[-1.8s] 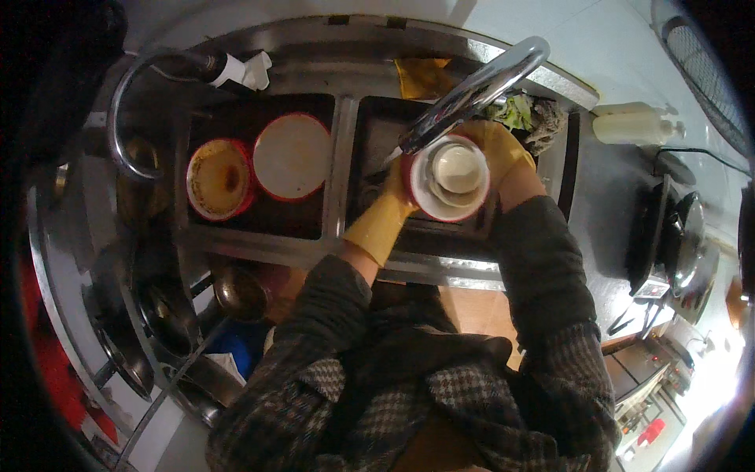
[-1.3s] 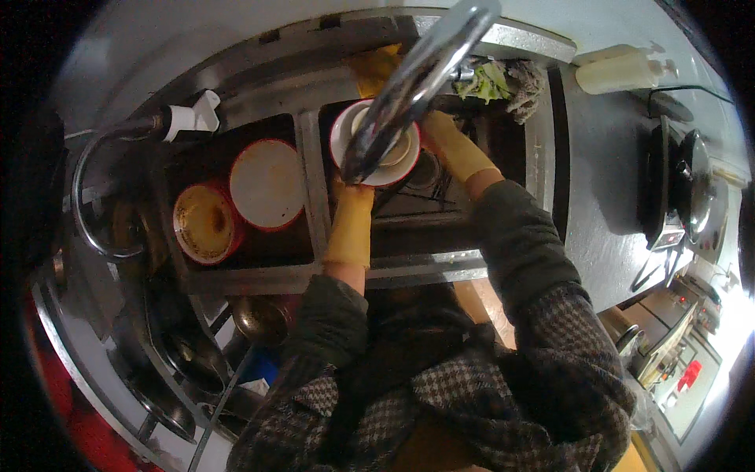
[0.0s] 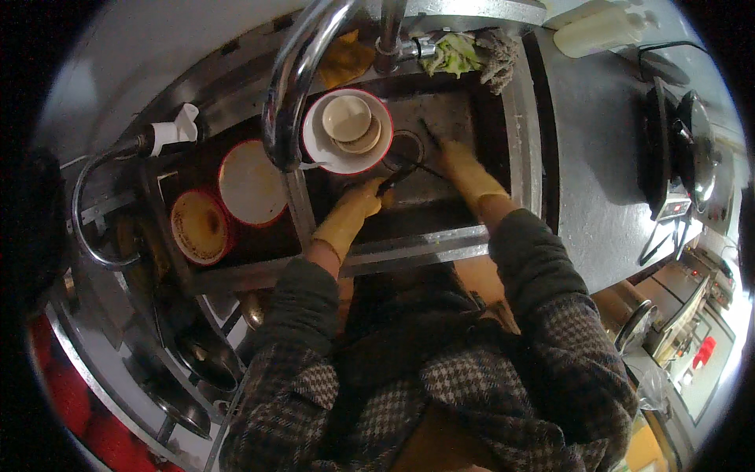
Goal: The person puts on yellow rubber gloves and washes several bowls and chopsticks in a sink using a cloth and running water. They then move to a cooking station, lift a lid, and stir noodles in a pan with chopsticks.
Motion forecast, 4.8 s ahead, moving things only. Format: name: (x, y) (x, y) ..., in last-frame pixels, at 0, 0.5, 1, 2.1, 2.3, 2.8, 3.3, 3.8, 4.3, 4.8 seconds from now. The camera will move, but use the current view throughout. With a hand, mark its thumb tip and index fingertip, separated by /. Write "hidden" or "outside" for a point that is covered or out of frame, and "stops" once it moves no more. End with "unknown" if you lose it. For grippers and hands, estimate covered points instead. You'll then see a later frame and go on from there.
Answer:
bunch of black chopsticks: (407, 169) (408, 135) (433, 162) (456, 144) (434, 166) (424, 178) (431, 120) (436, 118) (498, 142) (524, 163)
gray dishcloth: (498, 59) (498, 59) (493, 48) (443, 152) (450, 103) (420, 101) (422, 147) (437, 146) (416, 186) (450, 173)
left hand: (389, 200)/(382, 182) (414, 150)/(408, 147) (440, 167)/(436, 163) (432, 159)/(413, 142) (422, 183)/(405, 167) (401, 203)/(389, 208) (420, 142)/(408, 137) (419, 138)/(414, 136) (417, 147)/(416, 143) (441, 176)/(422, 148)
right hand: (441, 152)/(440, 144) (418, 162)/(419, 151) (501, 67)/(508, 66) (442, 148)/(435, 137) (423, 105)/(441, 109) (443, 87)/(435, 93) (457, 145)/(431, 148) (471, 137)/(464, 132) (427, 184)/(422, 135) (453, 189)/(450, 168)

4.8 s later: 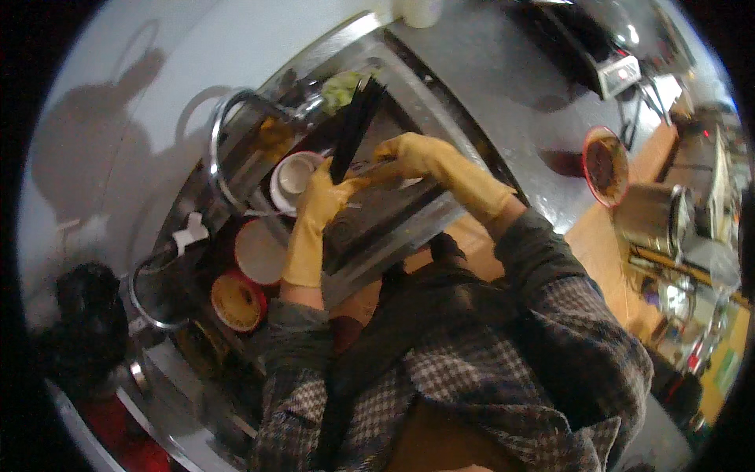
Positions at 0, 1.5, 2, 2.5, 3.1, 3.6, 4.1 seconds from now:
bunch of black chopsticks: (353, 136) (268, 164) (325, 141) (295, 132) (254, 190) (284, 207) (306, 211)
gray dishcloth: (383, 175) (389, 172) (378, 174) (355, 172) (329, 182) (269, 203) (284, 192)
left hand: (364, 179)/(348, 169) (298, 188)/(301, 189) (349, 173)/(340, 167) (325, 161)/(318, 165) (291, 201)/(283, 206) (307, 226)/(304, 231) (332, 223)/(335, 224)
right hand: (375, 183)/(375, 171) (352, 187)/(350, 165) (359, 206)/(343, 175) (384, 186)/(387, 175) (304, 176)/(292, 193) (270, 171)/(264, 190) (268, 161)/(266, 173)

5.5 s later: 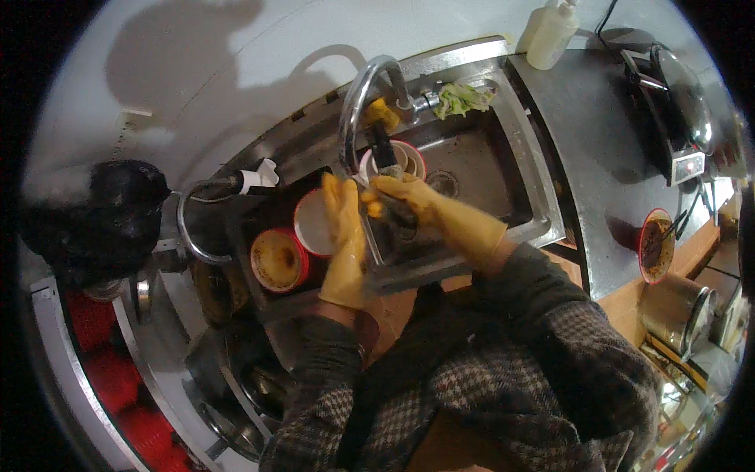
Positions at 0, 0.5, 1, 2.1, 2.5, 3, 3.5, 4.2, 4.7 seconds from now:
bunch of black chopsticks: (387, 165) (386, 174) (389, 190) (384, 192) (387, 169) (379, 154) (397, 187) (378, 193) (398, 193)
gray dishcloth: (394, 206) (427, 166) (372, 170) (379, 184) (410, 203) (424, 160) (385, 140) (365, 189) (380, 156)
left hand: (341, 182)/(336, 174) (361, 198)/(353, 185) (401, 202)/(416, 209) (369, 208)/(393, 205) (356, 182)/(347, 162) (366, 191)/(349, 185) (415, 202)/(420, 211) (395, 188)/(394, 189) (407, 204)/(420, 220)
right hand: (379, 181)/(370, 190) (421, 132)/(402, 146) (372, 133)/(360, 140) (368, 162)/(360, 170) (392, 196)/(386, 199) (422, 125)/(400, 135) (367, 138)/(367, 142) (365, 176)/(375, 152) (381, 140)/(370, 146)

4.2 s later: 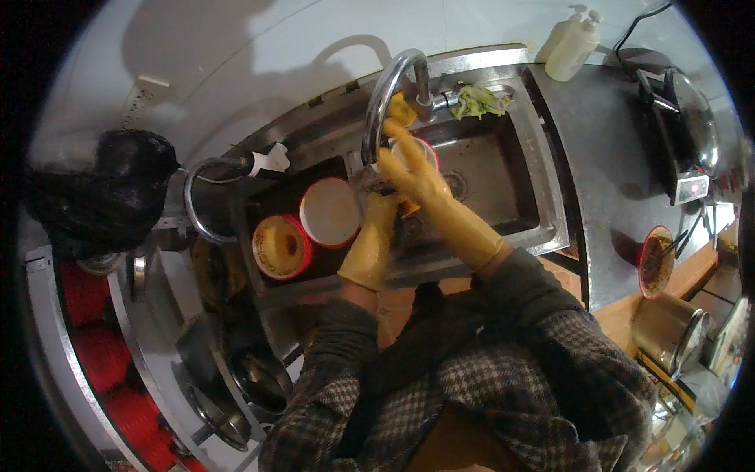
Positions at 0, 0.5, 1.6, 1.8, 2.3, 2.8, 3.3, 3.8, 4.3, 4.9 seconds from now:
bunch of black chopsticks: (389, 186) (410, 188) (408, 207) (394, 208) (391, 160) (390, 186) (377, 168) (406, 198) (396, 178) (387, 180)
gray dishcloth: (377, 181) (395, 150) (408, 153) (405, 154) (382, 186) (415, 210) (458, 186) (400, 119) stops
left hand: (407, 183)/(405, 184) (419, 199)/(431, 216) (391, 195)/(411, 199) (359, 194)/(378, 184) (350, 202)/(362, 191) (378, 176)/(384, 164) (368, 194)/(354, 188) (423, 222)/(417, 225) (386, 178)/(404, 172) (377, 160)/(390, 153)
right hand: (380, 167)/(390, 145) (397, 134)/(385, 139) (400, 153)/(392, 154) (390, 160)/(390, 161) (370, 184)/(367, 184) (420, 207)/(412, 214) (448, 179)/(438, 190) (385, 130)/(391, 124) (441, 100)/(449, 108) (452, 89)/(458, 91)

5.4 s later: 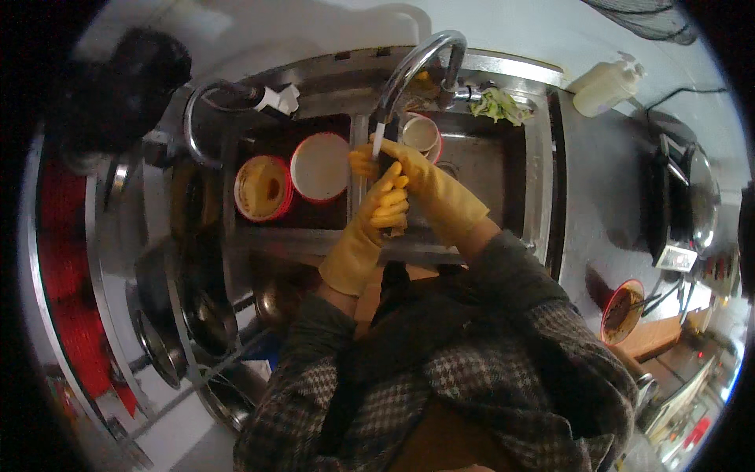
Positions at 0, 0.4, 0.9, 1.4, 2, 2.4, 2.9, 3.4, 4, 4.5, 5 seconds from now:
bunch of black chopsticks: (388, 169) (380, 184) (378, 195) (376, 193) (378, 157) (379, 166) (375, 192) (367, 186) (420, 133) (397, 153) (384, 140)
left hand: (386, 167)/(399, 179) (399, 187)/(405, 194) (387, 183)/(401, 197) (394, 192)/(402, 171) (392, 163)/(395, 146) (390, 177)/(409, 189) (391, 204)/(396, 202) (380, 196)/(398, 199) (391, 161)/(403, 158) (410, 130)/(405, 124) (400, 128)/(400, 126)
right hand: (382, 132)/(358, 157) (366, 154)/(365, 162) (365, 145)/(347, 164) (485, 80)/(493, 83) (480, 76)/(481, 88) (441, 107)/(435, 110) (373, 157)/(367, 169) (363, 148)/(357, 150) (429, 90)/(423, 86) (456, 140)/(440, 138) (392, 169)/(395, 161)

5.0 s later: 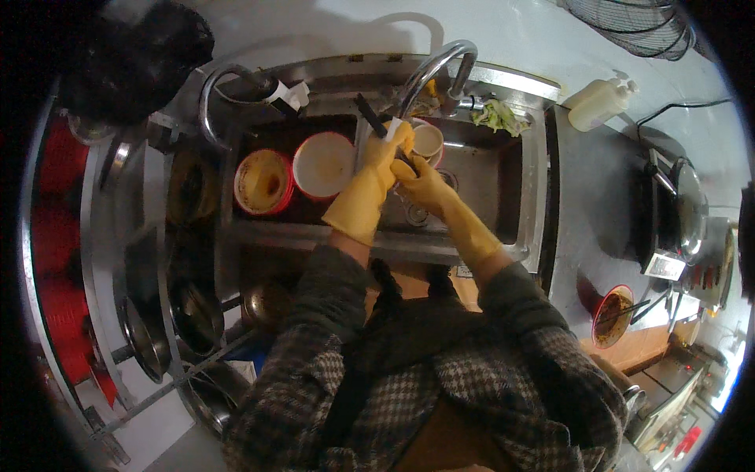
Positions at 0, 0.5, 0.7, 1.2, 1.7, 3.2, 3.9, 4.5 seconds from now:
bunch of black chopsticks: (390, 140) (403, 181) (401, 171) (380, 150) (393, 164) (666, 329) outside outside
left hand: (406, 129)/(406, 129) (405, 162)/(426, 162) (406, 145)/(416, 148) (370, 128)/(378, 122) (403, 149)/(395, 129) (665, 337)/(667, 331) outside outside
right hand: (396, 169)/(399, 163) (415, 178)/(398, 208) (411, 172)/(399, 192) (465, 127)/(459, 127) (494, 179)/(485, 174) (584, 411)/(583, 405) outside outside

